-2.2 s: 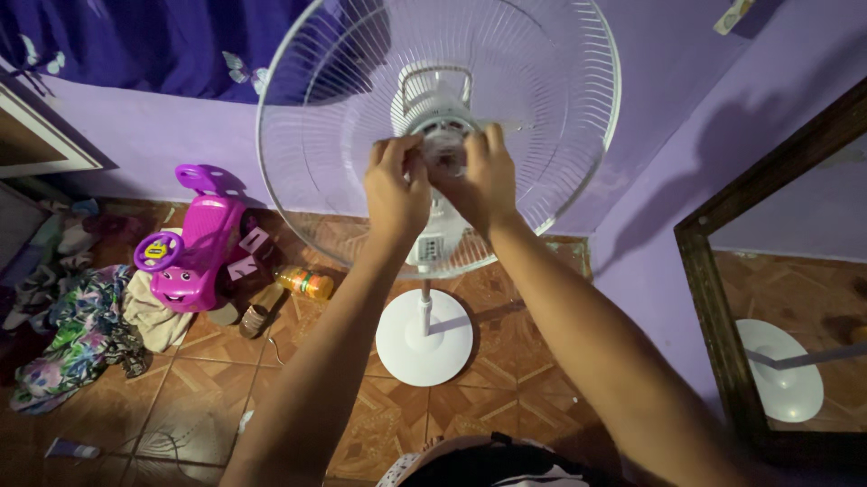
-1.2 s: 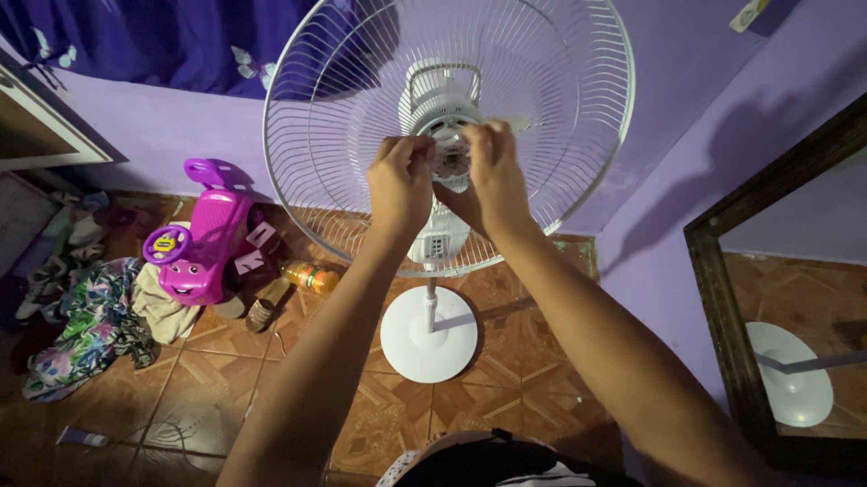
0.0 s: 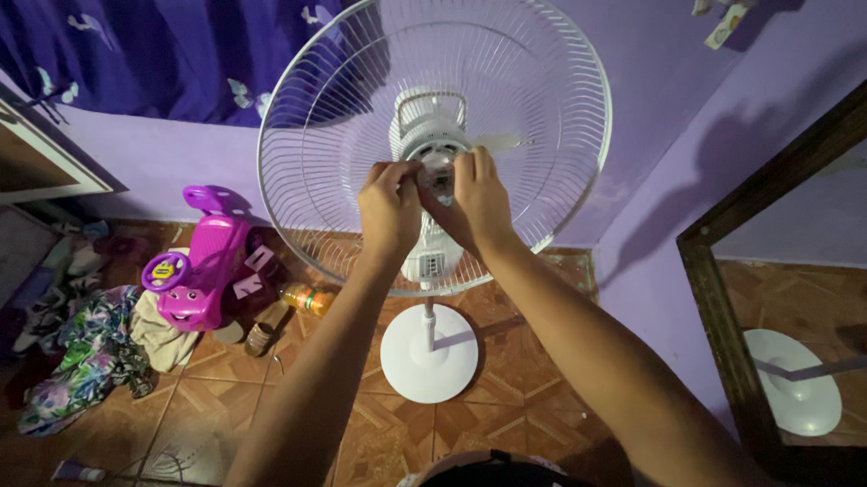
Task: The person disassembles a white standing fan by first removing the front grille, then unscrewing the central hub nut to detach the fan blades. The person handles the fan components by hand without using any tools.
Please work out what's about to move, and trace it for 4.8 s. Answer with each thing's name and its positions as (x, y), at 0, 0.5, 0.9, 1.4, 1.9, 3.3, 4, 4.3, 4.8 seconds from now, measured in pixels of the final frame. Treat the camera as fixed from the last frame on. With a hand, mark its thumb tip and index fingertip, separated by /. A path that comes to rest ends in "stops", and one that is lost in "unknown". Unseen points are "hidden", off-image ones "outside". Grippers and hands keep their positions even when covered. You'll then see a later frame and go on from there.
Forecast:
left hand: (406, 177)/(414, 165) (411, 179)/(416, 165) (408, 184)/(416, 161) (406, 182)/(412, 164) (417, 182)/(411, 166) (343, 60)/(315, 46) stops
right hand: (419, 185)/(455, 160) (423, 192)/(463, 154) (418, 186)/(466, 169) (426, 166)/(433, 185) (422, 160)/(446, 193) (441, 151)/(439, 200) (445, 156)/(434, 189) (443, 154)/(433, 195) (450, 148)/(432, 180)

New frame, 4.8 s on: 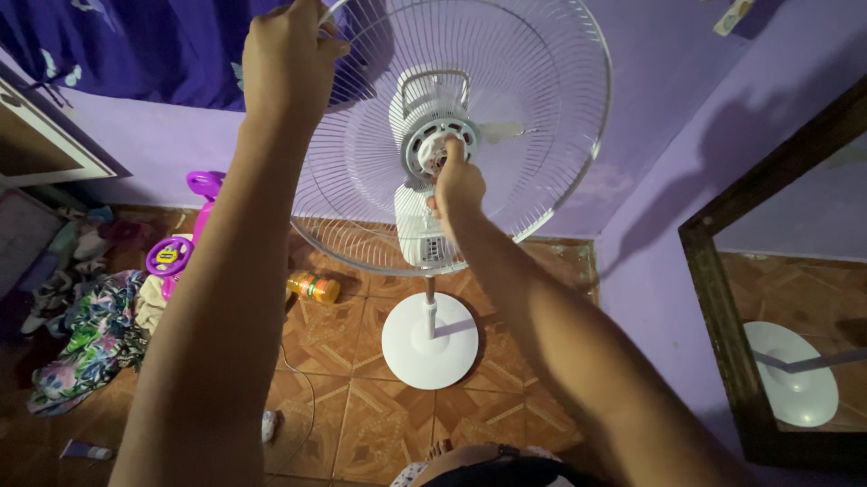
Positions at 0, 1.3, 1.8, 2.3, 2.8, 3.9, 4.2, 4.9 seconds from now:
white standing fan with rear wire grille: (425, 203) (462, 226) (585, 479) stops
white plastic grille lock nut: (438, 153) (450, 171) (516, 322) stops
white round blade cap nut: hidden hidden hidden outside outside outside outside (503, 409)
left hand: (344, 42)/(322, 21) (330, 124)/(281, 89) (364, 326)/(311, 323) outside outside outside outside outside
right hand: (452, 133)/(434, 167) (460, 175)/(472, 179) (470, 286)/(476, 290) outside/(356, 486) outside outside outside outside/(598, 438)

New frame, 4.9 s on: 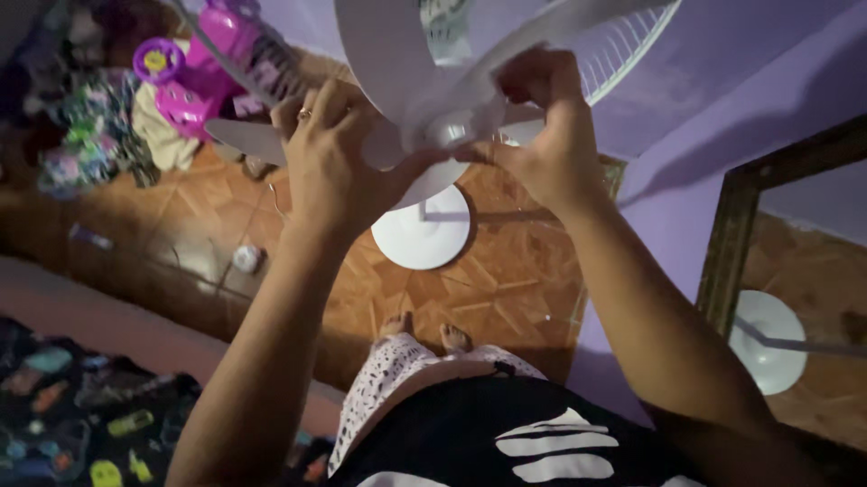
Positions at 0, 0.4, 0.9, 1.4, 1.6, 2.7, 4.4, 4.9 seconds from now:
white standing fan with rear wire grille: (450, 20) (450, 20) (450, 20) (450, 20) (450, 20) (450, 20) hidden (471, 46)
white five-blade fan propeller: (447, 124) (462, 32) outside outside outside (462, 12) (461, 7) (480, 30)
white round blade cap nut: (452, 134) (469, 78) (488, 52) (476, 25) (481, 23) (477, 56) (470, 39) (497, 75)
left hand: (443, 157)/(388, 115) (453, 103)/(405, 40) (456, 61)/(419, 4) (472, 20)/outside (448, 15)/outside (436, 59)/outside unknown
right hand: (460, 147)/(514, 75) (483, 88)/outside (483, 62)/outside (470, 39)/outside (471, 45)/outside (464, 74)/outside (469, 56)/(502, 4) (475, 76)/(494, 47)

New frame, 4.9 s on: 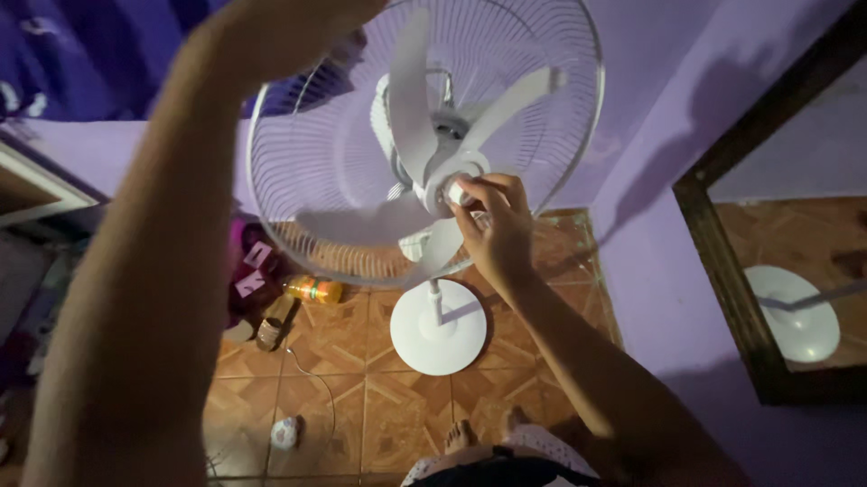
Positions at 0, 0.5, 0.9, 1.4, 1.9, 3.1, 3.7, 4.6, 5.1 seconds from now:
white standing fan with rear wire grille: (423, 169) (389, 159) (362, 152) (365, 152) (355, 132) (386, 140) (399, 151) stops
white five-blade fan propeller: (454, 185) (447, 210) (456, 182) (464, 178) (468, 187) (461, 176) (443, 173) (431, 163) (430, 157)
white round blade cap nut: (461, 191) (463, 213) (468, 197) hidden hidden hidden (455, 180) (442, 173) (439, 169)
right hand: (452, 207)/(460, 184) (463, 215)/(478, 200) (456, 207)/(476, 193) (457, 211)/(478, 192) (460, 216)/(482, 197) (460, 200)/(481, 190) (449, 190)/(459, 167) (439, 185)/(446, 161) (436, 180)/(442, 154)

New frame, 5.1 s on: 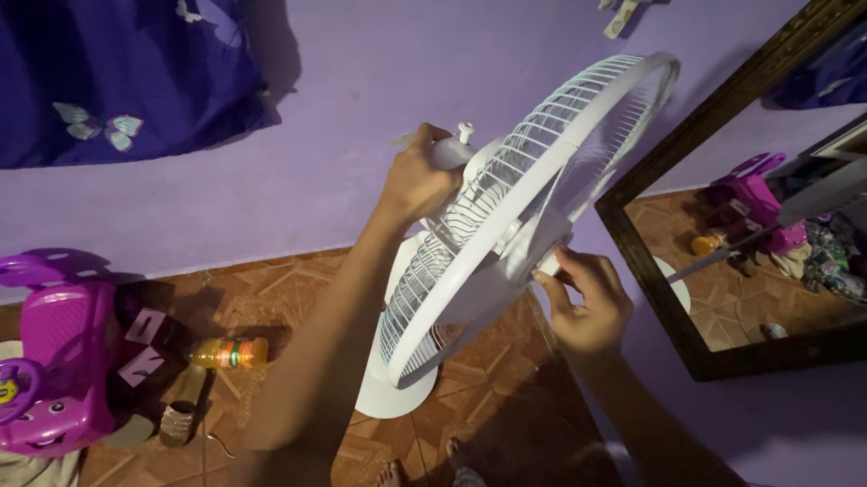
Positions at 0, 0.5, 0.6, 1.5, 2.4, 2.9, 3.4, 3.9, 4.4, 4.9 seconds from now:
white standing fan with rear wire grille: (471, 230) (463, 240) (461, 240) (448, 250) stops
white five-blade fan propeller: (534, 249) (532, 255) (531, 255) (566, 265) (576, 334) (560, 334) (556, 339) (551, 341) (545, 346) (553, 339)
white round blade cap nut: (549, 262) (547, 262) (546, 263) hidden (590, 336) (579, 337) (569, 338) (613, 331) (624, 331) (593, 330)
left hand: (463, 171)/(446, 138) (446, 169)/(442, 134) (446, 170)/(442, 134) (330, 142)/(331, 126) (596, 373)/(587, 320) (568, 362)/(569, 332) (558, 369)/(565, 346) (536, 385)/(542, 372) (536, 378)/(537, 362) (552, 350)/(550, 334)
right hand: (541, 273)/(558, 248) (542, 274)/(552, 249) (542, 273)/(554, 249) (583, 294)/(593, 286) (597, 331)/(604, 310) (582, 317)/(570, 324) (579, 328)/(578, 325) (630, 323)/(610, 309) (651, 327)/(609, 305) (600, 350)/(587, 307)

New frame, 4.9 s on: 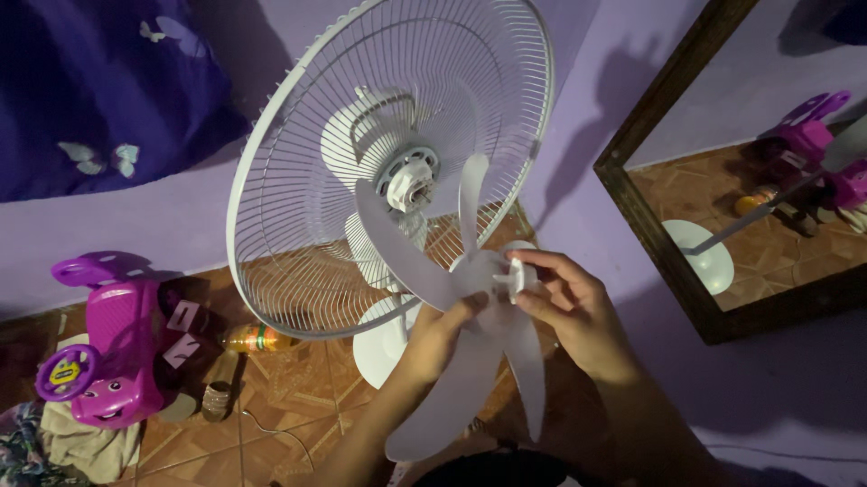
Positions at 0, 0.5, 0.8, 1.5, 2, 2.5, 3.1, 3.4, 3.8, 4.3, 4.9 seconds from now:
white five-blade fan propeller: (485, 291) (465, 289) (471, 300) (467, 316) (486, 341) (469, 282) (498, 340) (513, 369) (538, 421) stops
white round blade cap nut: (516, 277) (501, 286) (495, 302) (617, 386) (579, 299) (546, 225) (457, 287) (441, 278) (464, 299) hidden hidden
left hand: (478, 301)/(486, 287) (484, 306)/(469, 276) (481, 319)/(483, 300) (470, 321)/(446, 312) (462, 348)/(447, 314) (451, 308)/(457, 264) (544, 390)/(555, 358) (526, 394)/(540, 354) (478, 298)/(483, 285) (486, 328)/(481, 317) (489, 327)/(481, 332)
right hand: (521, 296)/(512, 256) (516, 291)/(502, 262) (493, 323)/(486, 285) (554, 337)/(546, 274) (512, 274)/(514, 223) (519, 245)/(521, 191) (468, 305)/(441, 279) (447, 284)/(431, 269) (478, 296)/(464, 296) (490, 289)/(479, 306) (490, 308)/(475, 328)

